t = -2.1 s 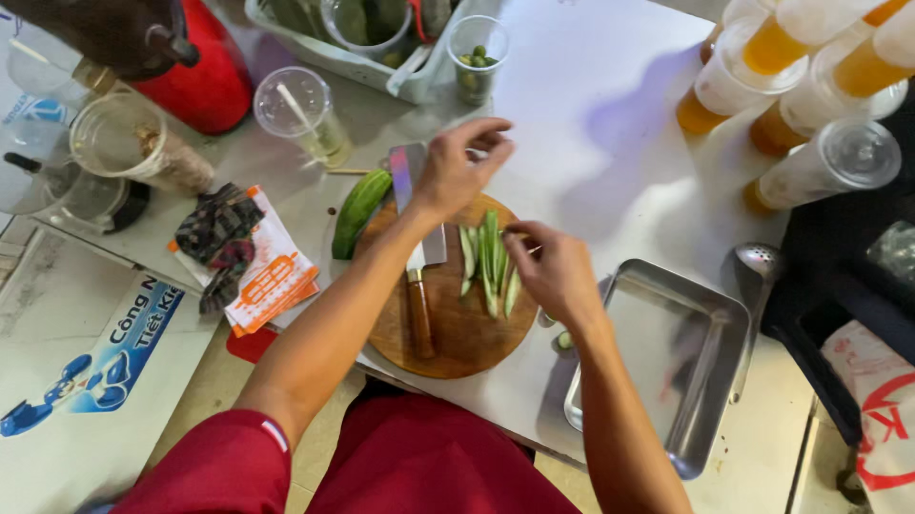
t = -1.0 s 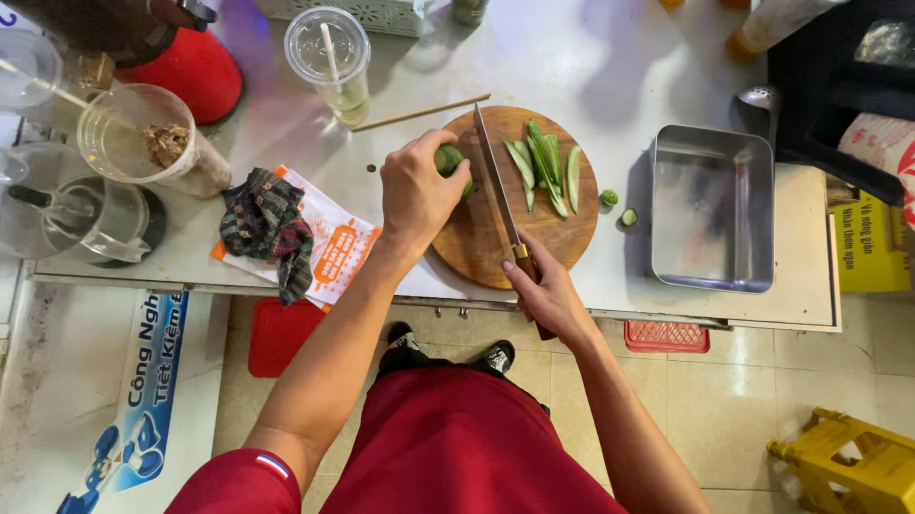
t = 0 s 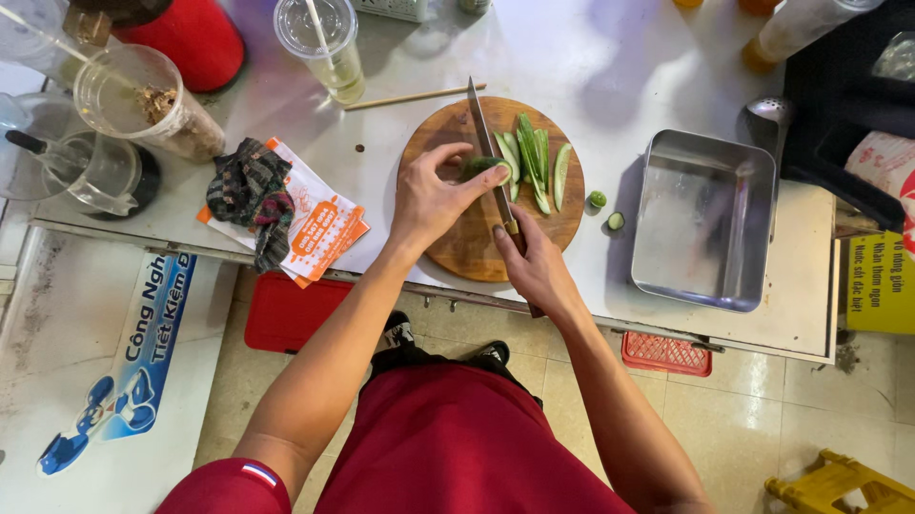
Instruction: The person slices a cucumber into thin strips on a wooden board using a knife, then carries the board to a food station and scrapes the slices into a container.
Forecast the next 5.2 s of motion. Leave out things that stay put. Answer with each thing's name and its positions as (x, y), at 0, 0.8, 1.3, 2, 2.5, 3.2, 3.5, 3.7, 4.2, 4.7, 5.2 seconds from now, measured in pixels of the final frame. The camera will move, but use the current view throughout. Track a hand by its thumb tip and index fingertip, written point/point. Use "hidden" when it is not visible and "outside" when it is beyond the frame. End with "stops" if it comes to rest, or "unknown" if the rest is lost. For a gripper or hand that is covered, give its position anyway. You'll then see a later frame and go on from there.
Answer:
wooden-handled kitchen knife: (500, 197) (514, 185) (512, 190) (515, 209) (518, 211) (511, 213) (511, 231) (505, 224) (500, 247) (559, 253) (528, 263)
cucumber: (479, 170) (481, 169) (480, 172) (480, 174) (484, 176) (491, 178) (489, 181) (491, 178) (485, 184) (470, 193) (489, 235)
left hand: (499, 177)/(466, 150) (483, 152)/(490, 171) (486, 153)/(488, 159) (485, 155)/(488, 158) (487, 160)/(479, 157) (491, 172)/(476, 164) (487, 171)/(470, 165) (490, 178)/(477, 168) (481, 172)/(473, 165) (468, 178)/(461, 181) (482, 216)/(461, 178)
right hand: (499, 232)/(510, 205) (528, 245)/(526, 225) (527, 249)/(526, 227) (528, 262)/(528, 248) (529, 265)/(529, 248) (524, 257)/(522, 248) (525, 277)/(521, 267) (518, 262)/(513, 257) (516, 285)/(509, 286) (569, 291)/(554, 295) (528, 280)/(531, 259)

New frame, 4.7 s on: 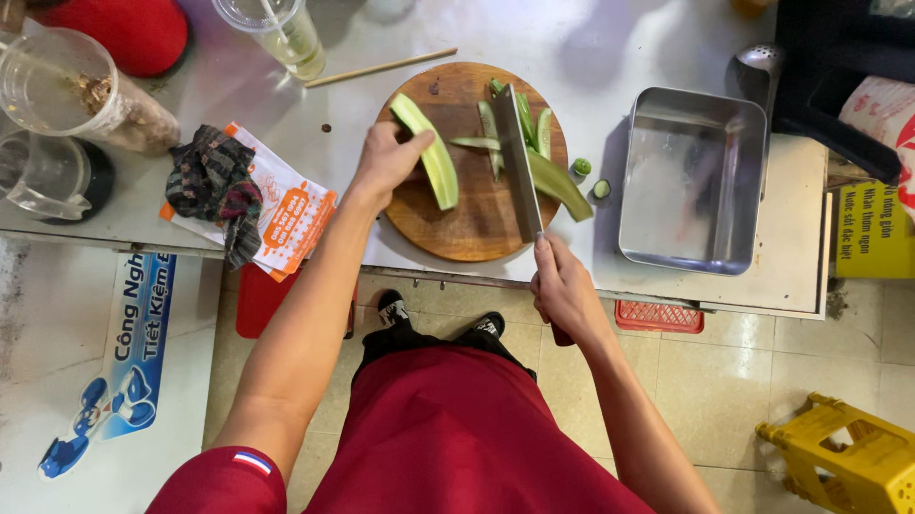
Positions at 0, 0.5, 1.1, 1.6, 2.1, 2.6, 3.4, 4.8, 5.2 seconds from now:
wooden-handled kitchen knife: (526, 203) (492, 216) (483, 201) (474, 216) (477, 213) (478, 221) (474, 214) (473, 216) (480, 239)
cucumber: (430, 148) (451, 191) (453, 182) (453, 182) (452, 184) (451, 183) (452, 184) (455, 192) (445, 190)
left hand: (430, 134)/(425, 139) (448, 173)/(421, 135) (450, 172)/(442, 142) (447, 177)/(446, 161) (448, 179)/(447, 155) (450, 173)/(448, 162) (454, 177)/(452, 168) (449, 190)/(451, 165) (437, 188)/(441, 166)
right hand: (539, 241)/(527, 247) (493, 232)/(497, 212) (493, 227)/(496, 210) (484, 243)/(490, 228) (489, 239)/(490, 230) (489, 252)/(491, 243) (487, 247)/(488, 237) (483, 247)/(485, 244) (493, 273)/(493, 261)

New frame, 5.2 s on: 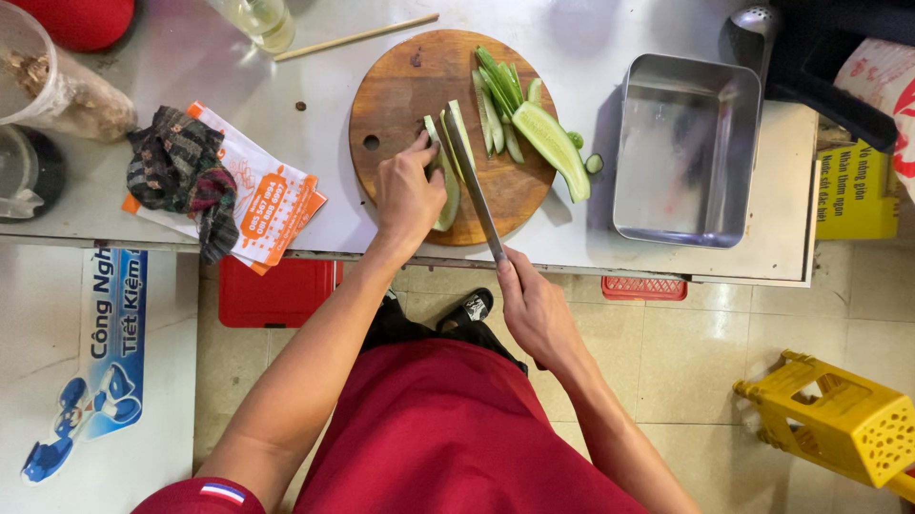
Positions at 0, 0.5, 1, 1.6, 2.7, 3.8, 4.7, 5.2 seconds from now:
wooden-handled kitchen knife: (488, 228) (478, 216) (484, 232) (477, 214) (482, 219) (497, 237) (473, 202) (488, 228)
right hand: (504, 264)/(501, 248) (495, 252)/(493, 241) (505, 271)/(500, 258) (497, 252)/(496, 240) (499, 255)/(497, 242) (511, 275)/(510, 259) (486, 240)/(486, 235) (505, 267)/(504, 251)

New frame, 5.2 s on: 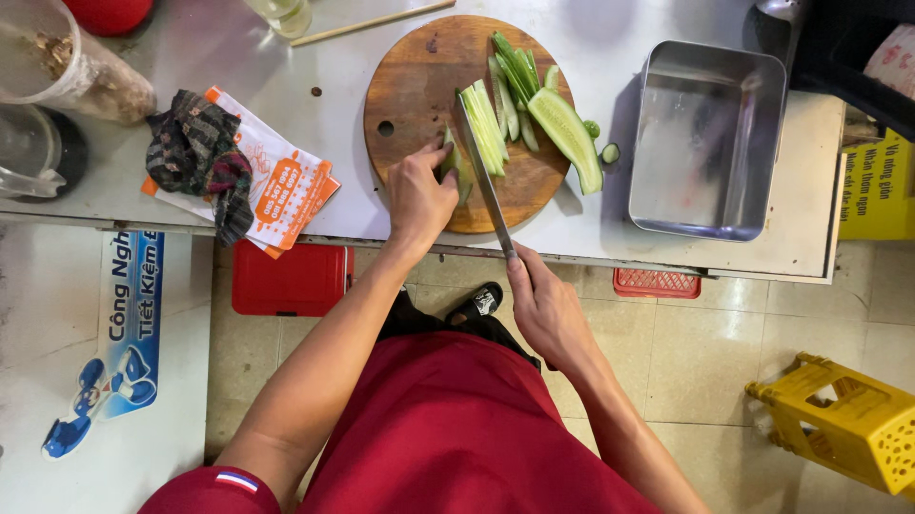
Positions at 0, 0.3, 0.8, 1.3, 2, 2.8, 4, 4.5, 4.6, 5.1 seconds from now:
wooden-handled kitchen knife: (497, 223) (488, 224) (493, 240) (487, 222) (505, 234) (480, 202) (497, 225) (490, 228) (491, 226) (485, 223)
left hand: (452, 172)/(449, 144) (452, 172)/(452, 147) (448, 179)/(447, 149) (452, 174)/(453, 147) (452, 176)/(453, 151) (457, 172)/(458, 154) stops
right hand: (515, 262)/(512, 246) (504, 261)/(503, 247) (514, 280)/(510, 268) (502, 259)/(499, 245) (521, 273)/(518, 261) (493, 238)/(494, 227) (511, 262)/(510, 246) (504, 262)/(503, 247) (505, 262)/(504, 247) (499, 258)/(499, 244)

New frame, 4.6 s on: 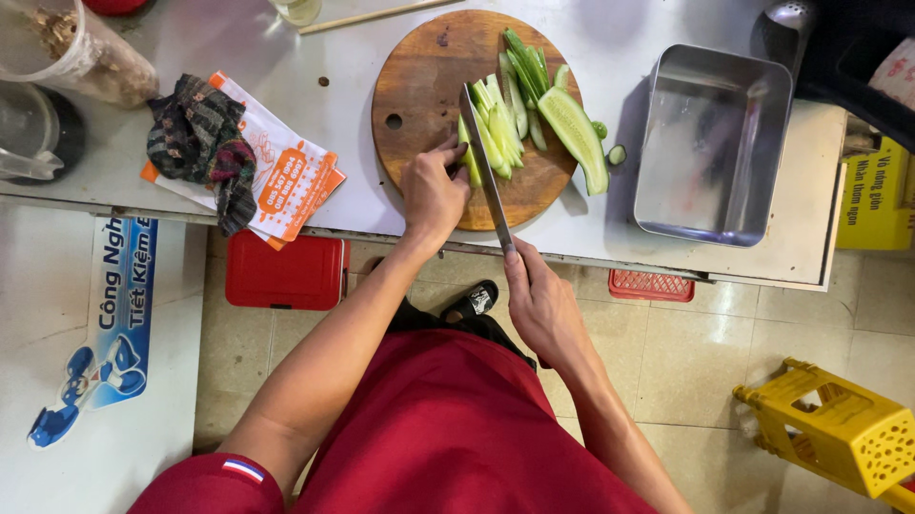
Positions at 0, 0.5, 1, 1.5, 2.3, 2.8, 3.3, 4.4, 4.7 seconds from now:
wooden-handled kitchen knife: (497, 217) (491, 214) (508, 226) (488, 216) (507, 230) (499, 222) (495, 225) (518, 213) (485, 213)
cucumber: (469, 154) (465, 150) (470, 154) (460, 154) (473, 157) (473, 154) (468, 154) (504, 154) (504, 154)
left hand: (465, 168)/(466, 147) (468, 168)/(467, 147) (463, 167)/(462, 145) (465, 165)/(463, 148) (465, 171)/(467, 159) (469, 167)/(467, 167) (468, 172)/(468, 176) (465, 148)/(459, 138) (550, 139)/(589, 122)
right hand: (512, 254)/(509, 239) (504, 250)/(505, 236) (523, 274)/(522, 261) (500, 255)/(500, 240) (522, 274)/(519, 261) (511, 262)/(511, 244) (509, 263)/(507, 248) (533, 256)/(529, 240) (504, 250)/(499, 247)

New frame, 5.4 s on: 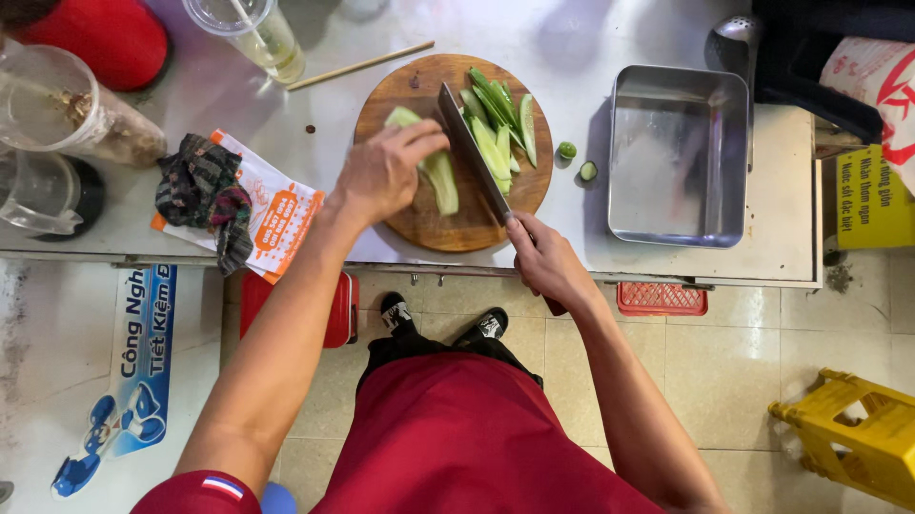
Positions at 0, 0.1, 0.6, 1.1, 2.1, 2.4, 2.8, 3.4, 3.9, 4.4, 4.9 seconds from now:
wooden-handled kitchen knife: (492, 193) (491, 190) (480, 203) (474, 213) (484, 210) (477, 216) (476, 208) (480, 215) (484, 227) (477, 228) (487, 227)
cucumber half: (433, 160) (437, 184) (449, 183) stops
left hand: (413, 163)/(447, 144) (418, 191)/(452, 177) (451, 179)/(442, 153) (444, 174)/(444, 161) (452, 177)/(449, 156) (457, 174)/(450, 161) (450, 186)/(452, 161) stops
right hand: (511, 222)/(504, 220) (506, 221)/(499, 221) (495, 240)/(492, 232) (485, 247)/(487, 234) (496, 246)/(498, 237) (490, 251)/(492, 238) (490, 244)/(490, 244) (491, 253)/(492, 243) (495, 259)/(494, 250) (492, 265)/(491, 253) (499, 262)/(498, 253)

